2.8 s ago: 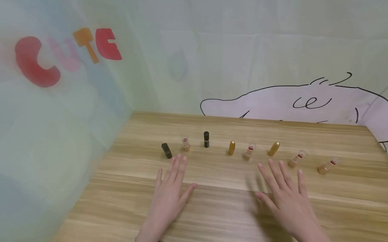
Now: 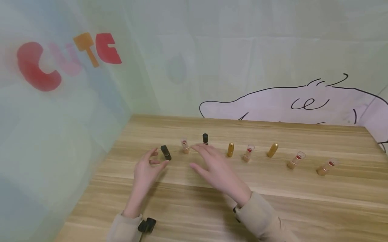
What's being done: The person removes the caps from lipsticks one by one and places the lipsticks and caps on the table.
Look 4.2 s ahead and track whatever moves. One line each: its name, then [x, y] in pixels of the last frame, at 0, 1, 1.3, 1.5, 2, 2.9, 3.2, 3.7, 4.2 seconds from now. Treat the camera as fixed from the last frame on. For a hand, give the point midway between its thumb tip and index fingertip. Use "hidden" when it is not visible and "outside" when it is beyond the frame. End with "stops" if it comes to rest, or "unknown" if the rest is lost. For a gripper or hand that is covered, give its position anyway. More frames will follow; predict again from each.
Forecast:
black faceted lipstick cap: [164, 150] [164, 150] [165, 152] hidden hidden hidden [169, 149] [174, 152] [177, 154]
left hand: [155, 154] [158, 154] [159, 156] [156, 157] [157, 158] [161, 158] [160, 157] [162, 160] [165, 162]
right hand: [184, 155] [158, 150] [155, 151] [152, 152] [153, 151] [157, 150] [158, 148] [166, 150] [169, 152]

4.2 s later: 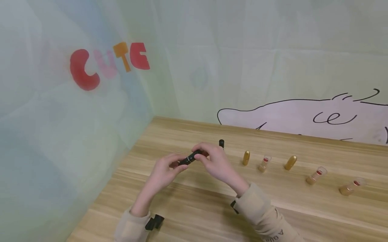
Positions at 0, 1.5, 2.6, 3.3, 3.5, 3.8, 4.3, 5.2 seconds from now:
black lipstick with gold inner tube: [183, 162] [186, 167] [183, 164] [181, 159] [183, 158] stops
black faceted lipstick cap: [193, 156] [194, 158] [201, 150] [197, 156] [195, 159] [193, 164] [186, 168] [185, 170]
right hand: [186, 153] [185, 157] [193, 148] [188, 154] [185, 159] [183, 161] [178, 166] [176, 167]

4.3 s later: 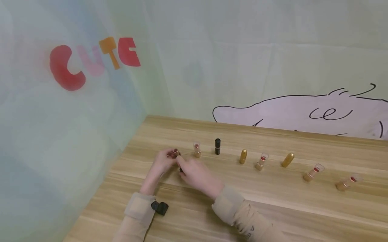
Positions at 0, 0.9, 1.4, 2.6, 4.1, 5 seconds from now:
left hand: [172, 157] [173, 158] [173, 158] [183, 151] [187, 154] [191, 150]
right hand: [173, 168] [172, 169] [173, 170] [187, 149] [188, 145] [196, 138]

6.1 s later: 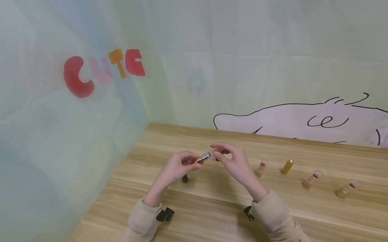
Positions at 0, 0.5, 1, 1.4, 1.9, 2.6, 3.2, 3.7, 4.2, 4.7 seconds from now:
clear plastic lipstick cap: [210, 155] [210, 154] [215, 153] [217, 154] [218, 156] [213, 167] [206, 171] [205, 173] stops
right hand: [204, 149] [205, 147] [209, 146] [212, 147] [212, 152] [205, 163] [197, 170] [196, 172] [196, 170] [202, 164]

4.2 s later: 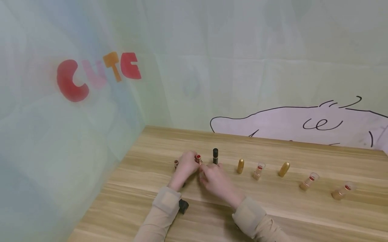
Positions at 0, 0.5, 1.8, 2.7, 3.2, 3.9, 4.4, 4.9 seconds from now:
black round lipstick cap: [215, 153] [215, 153] [216, 150] [216, 150] [222, 146] [230, 152] [231, 154] [231, 155]
left hand: [192, 164] [192, 162] [205, 159] [206, 157] [208, 157] [216, 160] [216, 162] [215, 164]
right hand: [193, 174] [199, 168] [207, 149] [207, 152] [210, 145] [222, 148] [223, 151] [223, 152]

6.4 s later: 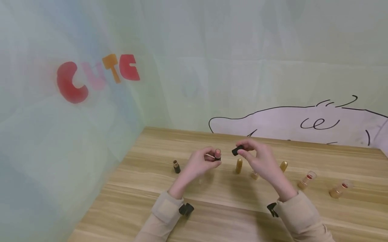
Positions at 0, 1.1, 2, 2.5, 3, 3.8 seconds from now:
black round lipstick cap: [238, 150] [227, 172] [223, 175] [222, 176] stops
left hand: [213, 159] [214, 160] [212, 161] [212, 161] [212, 162] [224, 162]
right hand: [229, 149] [217, 173] [212, 176] [212, 176] [214, 176] [234, 159]

